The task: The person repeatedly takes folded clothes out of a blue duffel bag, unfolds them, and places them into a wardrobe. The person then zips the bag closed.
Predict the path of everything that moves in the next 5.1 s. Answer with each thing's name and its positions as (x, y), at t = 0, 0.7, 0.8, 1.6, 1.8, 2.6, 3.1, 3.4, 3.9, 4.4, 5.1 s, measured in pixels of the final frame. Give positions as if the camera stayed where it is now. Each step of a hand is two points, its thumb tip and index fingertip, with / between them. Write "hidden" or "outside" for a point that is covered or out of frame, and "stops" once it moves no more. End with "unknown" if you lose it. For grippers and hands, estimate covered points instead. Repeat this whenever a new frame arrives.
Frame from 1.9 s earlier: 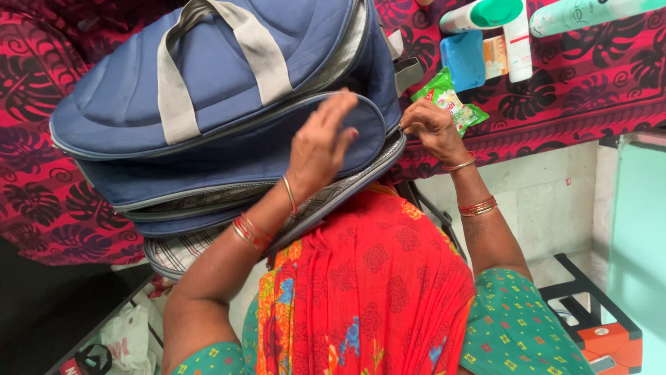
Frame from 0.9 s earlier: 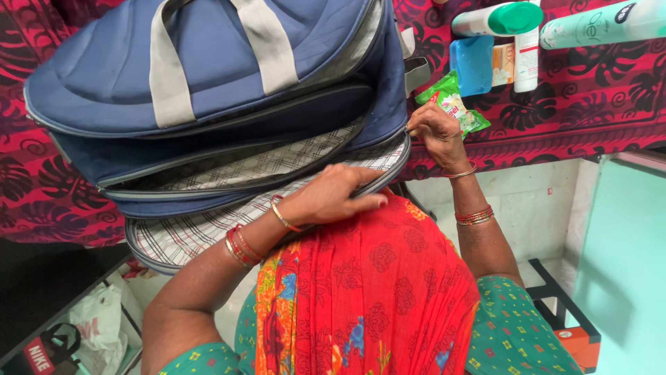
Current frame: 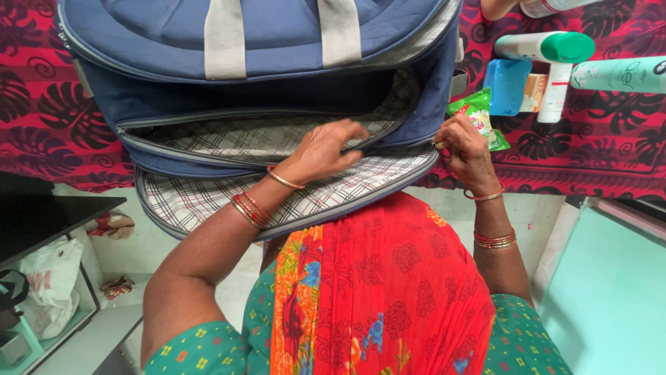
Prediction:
blue duffel bag: (265, 99) (266, 100) (269, 102) (250, 99) (250, 97) (234, 108) (219, 126) (208, 109) (190, 121) (172, 132) (162, 144)
left hand: (356, 154)/(359, 135) (337, 142)/(337, 135) (342, 159)/(340, 145) (335, 155)/(339, 136) (335, 151)/(334, 138) (322, 154)/(329, 115) (321, 161)/(334, 132) (272, 168)/(276, 137) (201, 170)/(199, 164) (214, 169)/(211, 165) (197, 213)/(194, 199)
right hand: (449, 140)/(439, 136) (450, 139)/(438, 135) (449, 139)/(437, 135) (454, 126)/(447, 125) (456, 128)/(450, 125) (407, 144)/(398, 141) (339, 179)/(334, 180) (326, 182)/(322, 186) (322, 176)/(310, 182) (220, 220)/(216, 219) (219, 195)/(209, 197)

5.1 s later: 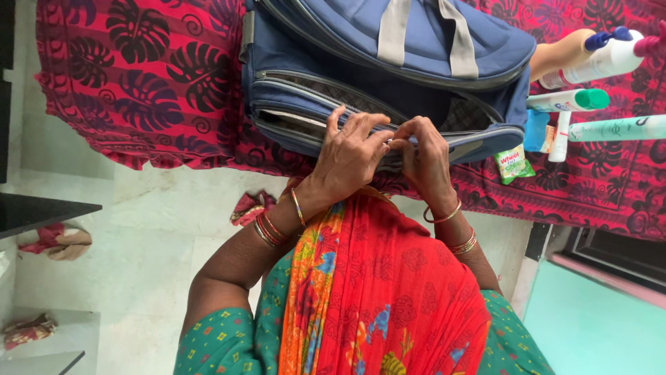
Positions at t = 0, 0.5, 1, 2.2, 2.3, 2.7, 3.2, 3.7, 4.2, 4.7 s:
blue duffel bag: (383, 81) (399, 81) (404, 87) (381, 64) (378, 64) (376, 69) (360, 57) (347, 47) (340, 42) (359, 55)
left hand: (389, 147)/(390, 134) (391, 157)/(387, 152) (392, 158)/(384, 156) (268, 101)/(268, 107) (251, 106)/(253, 112) (252, 116)/(250, 119) (288, 110)/(291, 93) (283, 128)/(291, 112) (257, 97)/(262, 87) (277, 62)/(255, 46)
right hand: (399, 139)/(403, 134) (413, 127)/(401, 106) (395, 159)/(400, 148) (415, 126)/(397, 109) (418, 129)/(401, 111) (421, 150)/(409, 129) (388, 140)/(373, 130) (269, 85)/(266, 76) (267, 88)/(249, 73) (287, 82)/(272, 68)

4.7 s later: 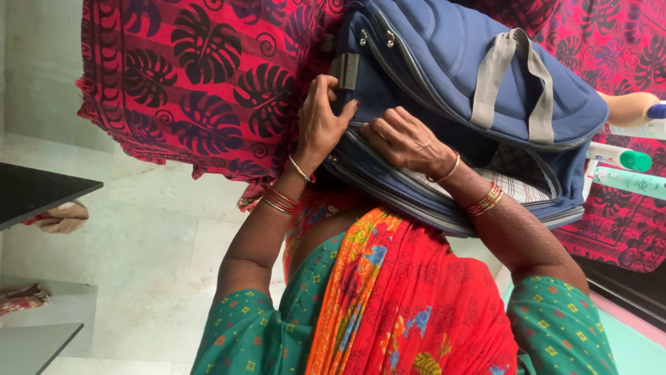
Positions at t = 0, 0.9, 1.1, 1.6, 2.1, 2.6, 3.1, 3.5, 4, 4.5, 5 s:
blue duffel bag: (458, 123) (469, 120) (467, 117) (492, 123) (532, 128) (557, 133) (523, 134) (501, 133) (499, 133) (501, 129) (473, 126)
left hand: (356, 101)/(335, 82) (335, 90)/(323, 77) (332, 90)/(323, 77) (501, 133)/(508, 111) (574, 187)/(579, 182) (603, 177)/(617, 167) (562, 197)/(571, 189) (550, 196)/(552, 186) (551, 198)/(553, 187) (517, 192)/(527, 175) (472, 193)/(488, 175)
right hand: (377, 139)/(366, 125) (521, 167)/(528, 160) (572, 175)/(582, 169) (592, 191)/(608, 188) (593, 196)/(609, 189) (612, 181)/(634, 178) (591, 185)/(602, 181) (585, 149)/(582, 144) (602, 121)/(588, 120) (577, 138)/(635, 103) (610, 108)/(608, 94)

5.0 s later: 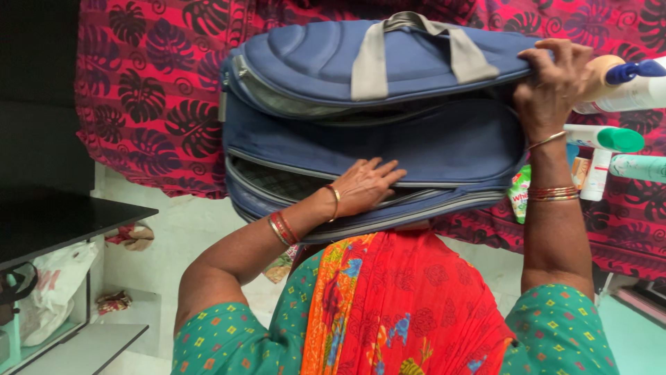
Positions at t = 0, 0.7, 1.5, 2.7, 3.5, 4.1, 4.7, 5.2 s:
blue duffel bag: (375, 125) (372, 125) (315, 131) (316, 123) (316, 110) (325, 107) (332, 110) (332, 118)
left hand: (385, 192)/(401, 173) (321, 187)/(342, 167) (337, 197)/(333, 184) (249, 115)/(241, 97) (250, 52)/(250, 31) (256, 46)/(257, 26) (261, 79)/(244, 36) (253, 71)/(247, 42)
right hand: (535, 83)/(523, 69) (540, 98)/(536, 76) (223, 121)/(210, 97) (285, 164)/(280, 146) (262, 69)/(254, 55) (256, 79)/(266, 47) (251, 59)/(265, 54) (261, 74)/(277, 68)

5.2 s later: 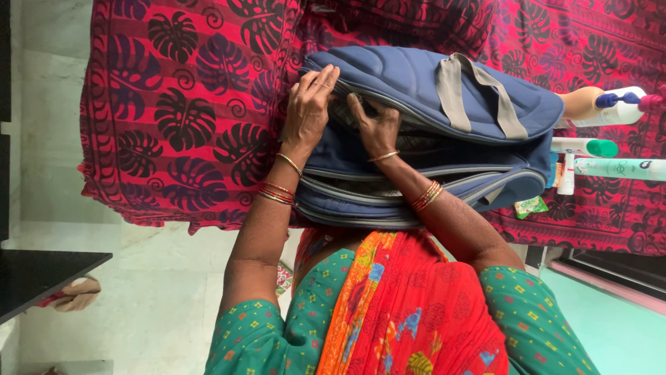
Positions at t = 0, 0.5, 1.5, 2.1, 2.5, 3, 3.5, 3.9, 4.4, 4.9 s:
blue duffel bag: (425, 141) (429, 146) (445, 143) (493, 140) (497, 132) (521, 131) (534, 125) (507, 130) (467, 130) (498, 121)
left hand: (332, 94)/(336, 67) (324, 88)/(332, 65) (326, 90)/(342, 68) (530, 128)/(543, 108) (526, 126)/(535, 109) (530, 133)/(543, 119) (531, 120)/(549, 107) (518, 121)/(534, 109) (515, 130)/(527, 118) (516, 103)/(525, 92)
right hand: (348, 98)/(358, 93) (394, 118)/(395, 118) (532, 125)/(531, 123) (531, 121)/(528, 120) (523, 119)/(514, 120) (527, 130)/(528, 127) (560, 121)/(558, 124) (561, 113)/(562, 108) (531, 98)/(529, 98) (571, 122)/(575, 119)

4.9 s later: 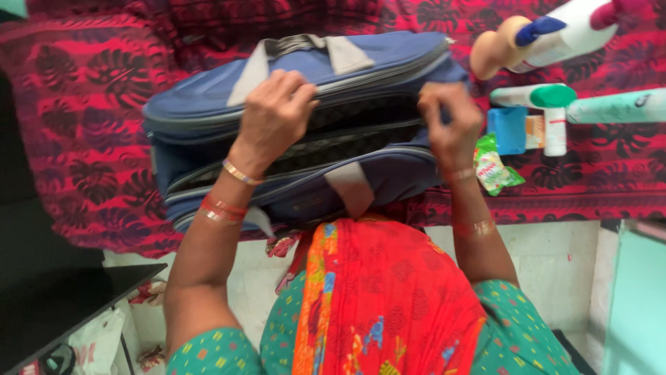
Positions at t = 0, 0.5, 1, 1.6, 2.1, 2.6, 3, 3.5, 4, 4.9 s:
blue duffel bag: (304, 130) (283, 152) (243, 165) (220, 156) (250, 147) (248, 145) (261, 140) (267, 141) (267, 148) (286, 148)
left hand: (314, 106)/(309, 95) (220, 149)/(214, 135) (214, 203)/(210, 193) (188, 174)/(180, 164) (196, 178)/(196, 179) (202, 184)/(203, 185) (157, 168)/(151, 161) (171, 121)/(170, 118) (173, 124)/(172, 129) (175, 115)/(173, 121)
right hand: (425, 98)/(428, 94) (333, 170)/(327, 155) (171, 164)/(152, 146) (182, 171)/(167, 162) (222, 166)/(224, 131) (165, 133)/(183, 122) (170, 129)/(180, 117) (176, 130)/(182, 120) (189, 138)/(195, 136) (268, 151)/(278, 151)

